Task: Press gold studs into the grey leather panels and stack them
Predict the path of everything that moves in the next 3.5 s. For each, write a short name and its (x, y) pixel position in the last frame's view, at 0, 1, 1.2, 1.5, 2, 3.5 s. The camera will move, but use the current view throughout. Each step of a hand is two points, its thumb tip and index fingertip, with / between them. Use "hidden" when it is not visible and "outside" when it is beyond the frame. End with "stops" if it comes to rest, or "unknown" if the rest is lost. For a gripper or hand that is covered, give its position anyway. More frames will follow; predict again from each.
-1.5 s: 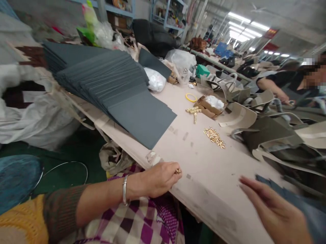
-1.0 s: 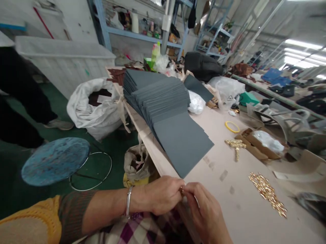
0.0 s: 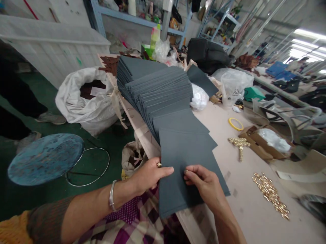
grey leather panel: (188, 173) (210, 182) (218, 201) (221, 203) (222, 203) (217, 201)
handful of gold studs: (159, 165) (178, 189) hidden hidden hidden hidden
left hand: (175, 170)/(171, 171) (182, 186)/(197, 174) (183, 198)/(201, 190) (181, 199)/(199, 188) (183, 202)/(201, 191) (181, 197)/(198, 201)

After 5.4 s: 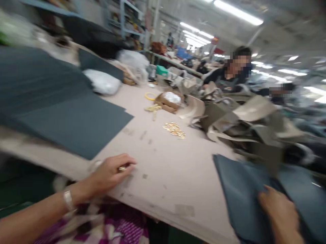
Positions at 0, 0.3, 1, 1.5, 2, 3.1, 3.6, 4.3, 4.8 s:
grey leather panel: (81, 125) (81, 125) (81, 125) (81, 125) (81, 125) (91, 152) (86, 153) (126, 158) (128, 156)
handful of gold studs: (122, 168) (119, 164) (87, 162) (80, 161) (74, 160) hidden hidden hidden hidden
left hand: (131, 169)/(134, 170) (127, 162)/(133, 163) (84, 167)/(95, 164) (79, 166)/(87, 164) (72, 164)/(85, 160) (71, 149)/(72, 158) (74, 151)/(79, 160) (92, 174)/(118, 157) (96, 173)/(118, 158)

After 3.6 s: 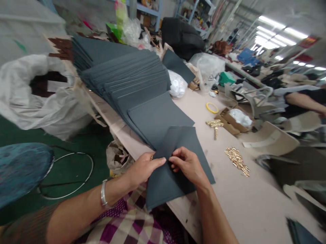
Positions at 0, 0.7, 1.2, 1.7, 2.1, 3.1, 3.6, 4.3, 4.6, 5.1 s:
grey leather panel: (177, 166) (199, 182) (200, 180) (202, 178) (203, 178) (198, 182) (238, 213) outside stops
grey leather panel: (158, 117) (158, 117) (158, 117) (158, 117) (158, 117) (158, 117) (158, 117) (158, 117) (158, 117) (174, 131)
handful of gold studs: hidden hidden hidden hidden hidden hidden (201, 235) (200, 216) (176, 197) hidden
gold stud: (170, 161) hidden hidden hidden hidden hidden (229, 213) hidden hidden hidden
left hand: (168, 159)/(167, 168) (167, 181)/(185, 171) (168, 180)/(185, 172) (177, 184)/(187, 179) (178, 188)/(180, 185) (175, 183)/(185, 182) (214, 241)/(217, 238) (199, 226)/(207, 237) (176, 207)/(180, 217) (155, 166)/(154, 154)
right hand: (170, 157)/(174, 157) (245, 177)/(243, 172) (249, 176)/(247, 174) (209, 177)/(208, 175) (184, 172)/(183, 175) (183, 171)/(188, 172) (277, 236)/(280, 215) (215, 227)/(207, 219) (188, 203)/(180, 202) (178, 143)/(177, 144)

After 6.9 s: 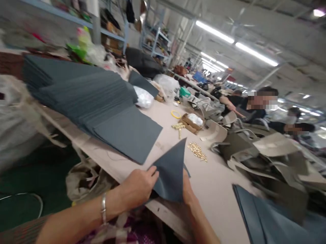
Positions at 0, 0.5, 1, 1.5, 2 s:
grey leather panel: (169, 173) (169, 172) (168, 172) (167, 168) (164, 166)
left hand: (148, 185)/(159, 175) (141, 184)/(156, 174) (141, 187)/(156, 175) (149, 187)/(154, 182) (149, 188)/(153, 184)

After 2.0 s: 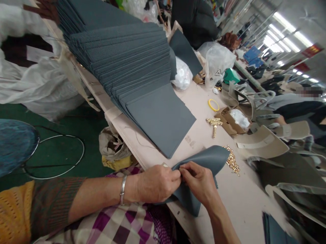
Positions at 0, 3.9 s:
grey leather panel: (199, 175) outside
left hand: (173, 188)/(177, 184) (210, 204)/(206, 195)
right hand: (182, 169)/(180, 173) (259, 241)/(249, 227)

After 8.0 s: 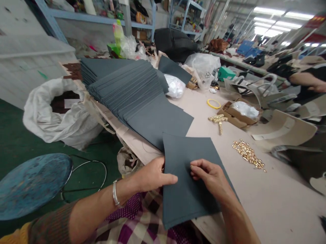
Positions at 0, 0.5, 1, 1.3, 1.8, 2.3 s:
grey leather panel: (194, 180) (194, 176) (210, 181) (209, 182) (208, 184) (206, 179)
gold stud: (191, 167) (184, 168) hidden hidden hidden hidden
left hand: (179, 181)/(182, 173) (182, 165)/(180, 174) (180, 180)/(195, 172) (177, 182)/(192, 173) (175, 179)/(191, 174) (182, 190)/(191, 179)
right hand: (191, 166)/(191, 167) (185, 168)/(185, 170) unknown

